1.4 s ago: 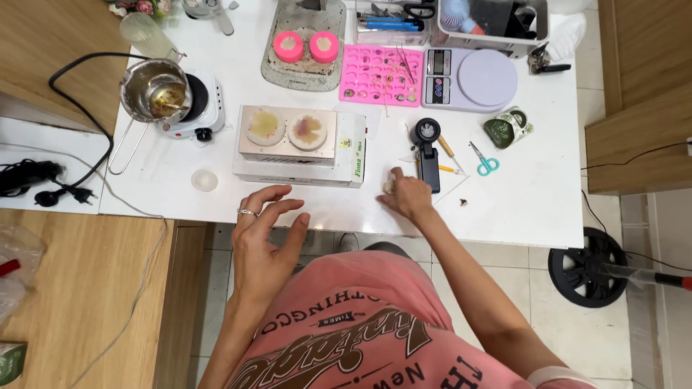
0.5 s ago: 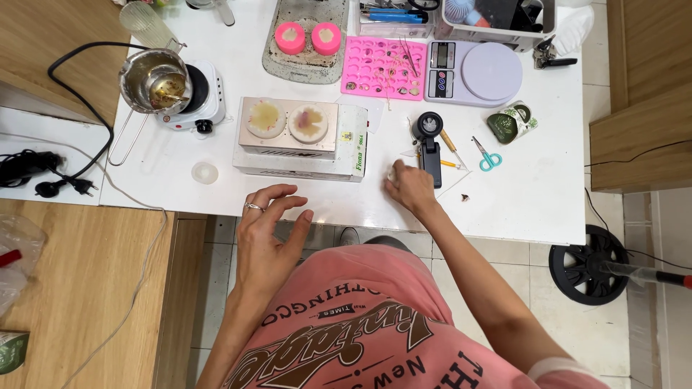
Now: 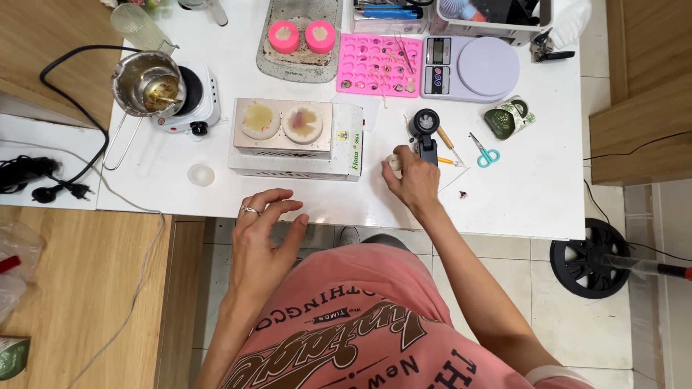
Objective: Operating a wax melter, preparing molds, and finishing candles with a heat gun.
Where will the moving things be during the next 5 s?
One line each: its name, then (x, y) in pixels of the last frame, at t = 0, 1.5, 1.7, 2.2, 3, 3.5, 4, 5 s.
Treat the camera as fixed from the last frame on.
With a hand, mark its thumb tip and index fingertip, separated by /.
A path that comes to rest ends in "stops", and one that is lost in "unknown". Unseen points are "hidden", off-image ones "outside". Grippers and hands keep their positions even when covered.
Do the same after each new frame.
small cream-colored molded candle: (394, 163) (384, 161) (381, 168) (384, 165) (369, 169) (362, 184) (378, 182) (371, 183)
left hand: (304, 217)/(299, 205) (313, 231)/(309, 218) (314, 231)/(310, 218) (318, 232)/(313, 221) (364, 211)/(337, 153) (371, 207)/(351, 177) (376, 212)/(361, 170) (372, 205)/(357, 186)
right hand: (384, 164)/(396, 154) (378, 167)/(390, 155) (375, 179)/(387, 158) (379, 175)/(392, 159) (395, 160)/(359, 166) (392, 169)/(345, 170) (401, 168)/(354, 167) (396, 181)/(355, 181)

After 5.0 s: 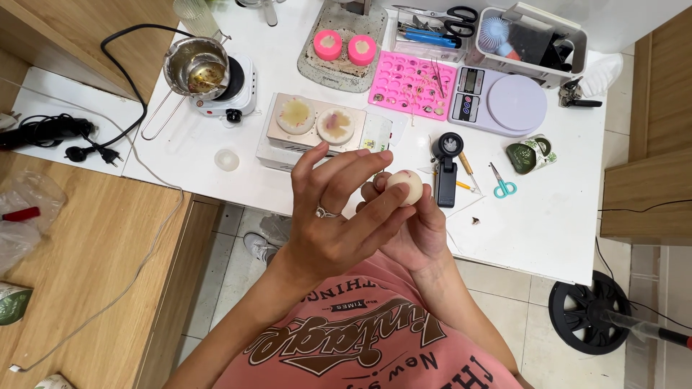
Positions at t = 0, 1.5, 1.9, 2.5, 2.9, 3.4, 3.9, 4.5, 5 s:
small cream-colored molded candle: (405, 187) (404, 190) (423, 190) (382, 197) (368, 199) (370, 201) (378, 194) (375, 188) (381, 184)
left hand: (411, 204)/(404, 183) (403, 216)/(406, 182) (371, 194)/(361, 157) (357, 192)/(378, 180) (338, 185)/(371, 196) (340, 184)/(381, 194) (349, 187)/(386, 195) (343, 183)/(382, 189) (352, 181)/(382, 182)
right hand: (430, 189)/(391, 182) (428, 190)/(388, 185) (444, 180)/(405, 192) (362, 214)/(376, 180) (354, 227)/(360, 180) (351, 226)/(357, 188) (355, 219)/(361, 177) (355, 213)/(359, 175) (364, 209)/(372, 170)

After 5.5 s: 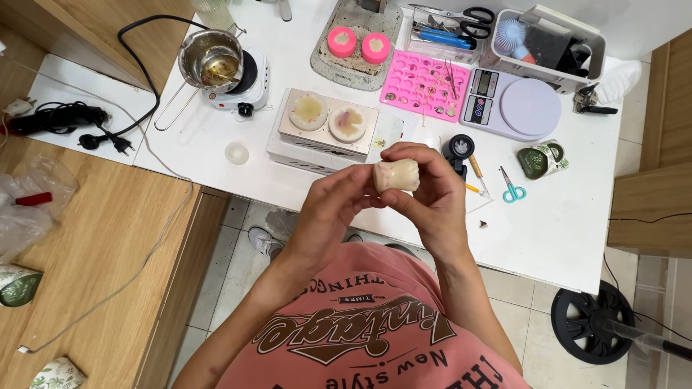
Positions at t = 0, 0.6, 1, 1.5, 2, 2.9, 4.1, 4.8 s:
small cream-colored molded candle: (396, 176) (362, 161) (325, 166) (327, 170) (359, 157) (358, 157) (361, 166) (361, 170)
wooden-handled awl: (477, 170) (477, 170) (477, 170) (485, 154) (397, 163) (331, 150) (336, 198) (344, 198)
left hand: (356, 174)/(384, 173) (357, 169)/(371, 148) (313, 167)/(332, 161) (313, 170)/(335, 166) (339, 160)/(358, 156) (336, 157)/(362, 149) (341, 166)/(364, 156) (341, 169)/(360, 159)
right hand: (381, 196)/(393, 158) (383, 183)/(385, 146) (478, 190)/(483, 187) (482, 166)/(485, 160) (404, 178)/(404, 162) (400, 165)/(398, 158) (391, 177)/(392, 165) (392, 178)/(395, 168)

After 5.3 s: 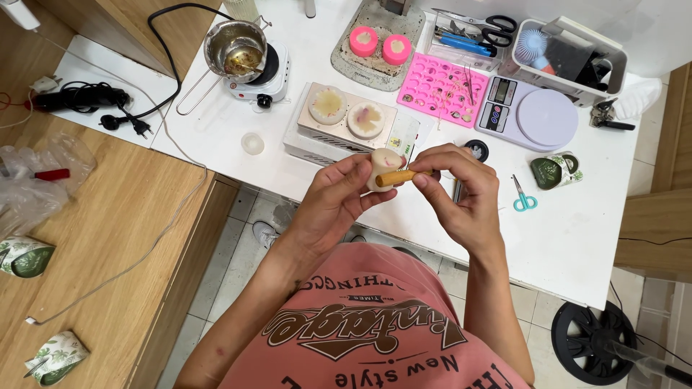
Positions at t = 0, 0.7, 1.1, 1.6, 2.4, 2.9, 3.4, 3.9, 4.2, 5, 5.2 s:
small cream-colored molded candle: (385, 170) (384, 170) (384, 171) (381, 165) (376, 161) (378, 164) (376, 166) (374, 173) (368, 172) stops
wooden-handled awl: (405, 176) (414, 175) (408, 176) (410, 168) (411, 165) (402, 166) (402, 168) (391, 178) (403, 170) (394, 172) (402, 168)
left hand: (363, 161)/(388, 159) (367, 165)/(391, 159) (364, 162)/(388, 154) (366, 166)/(386, 156) (363, 164)/(388, 154) (361, 159)/(388, 151) (358, 164)/(384, 156) (355, 167)/(380, 162) (348, 160)/(372, 157) (358, 163)/(377, 146) (352, 161)/(375, 157)
right hand: (413, 177)/(415, 169) (421, 177)/(423, 168) (416, 178)/(419, 169) (419, 171)/(422, 161) (417, 166)/(420, 158) (410, 167)/(411, 159) (407, 169)/(409, 160) (399, 179)/(399, 170) (407, 171)/(409, 162) (401, 174)/(403, 165) (407, 171)/(410, 161)

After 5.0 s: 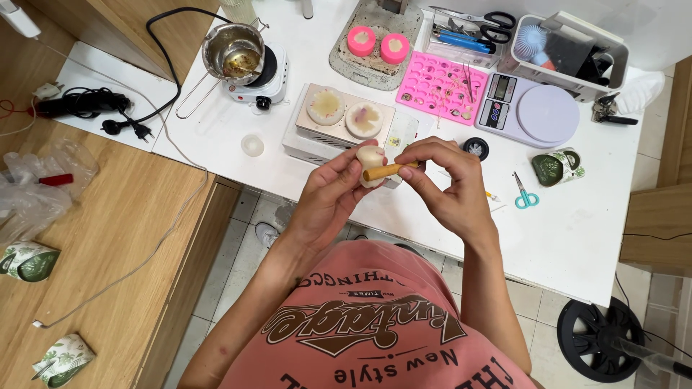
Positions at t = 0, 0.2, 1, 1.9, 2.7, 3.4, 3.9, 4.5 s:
small cream-colored molded candle: (371, 165) (367, 166) (374, 168) (372, 170) (364, 166) (351, 154) (353, 150) (449, 191)
wooden-handled awl: (391, 170) (399, 165) (397, 166) (403, 165) (451, 153) (425, 193) (435, 193) (435, 193)
left hand: (355, 161)/(375, 144) (349, 159)/(373, 155) (358, 162)/(386, 158) (354, 160)/(385, 158) (351, 165)/(366, 137) (331, 147)/(362, 154) (342, 148)/(364, 147) (446, 206)/(441, 187)
right hand: (398, 172)/(400, 162) (405, 169)/(407, 159) (404, 168)/(406, 159) (408, 168)/(407, 159) (454, 159)/(453, 148) (427, 199)/(430, 193) (419, 168)/(423, 156) (448, 214)/(448, 185)

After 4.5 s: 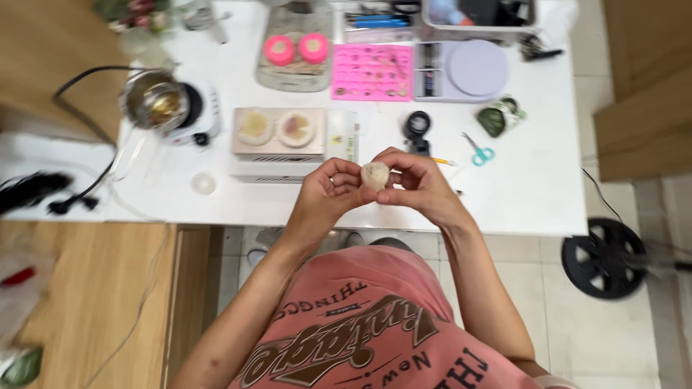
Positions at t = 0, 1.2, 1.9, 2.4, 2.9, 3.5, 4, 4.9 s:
small cream-colored molded candle: (374, 176) (524, 179) (518, 187) stops
left hand: (372, 192)/(366, 174) (362, 203)/(367, 206) (335, 176)/(347, 180) outside/(141, 350) (227, 302)/(188, 241) (54, 329)/(88, 255) outside (200, 251)/(164, 244)
right hand: (377, 198)/(370, 171) (508, 183)/(536, 175) (447, 189)/(447, 191) (292, 196)/(296, 196) (201, 245)/(184, 234) (44, 232)/(78, 175) outside (101, 325)/(147, 286)

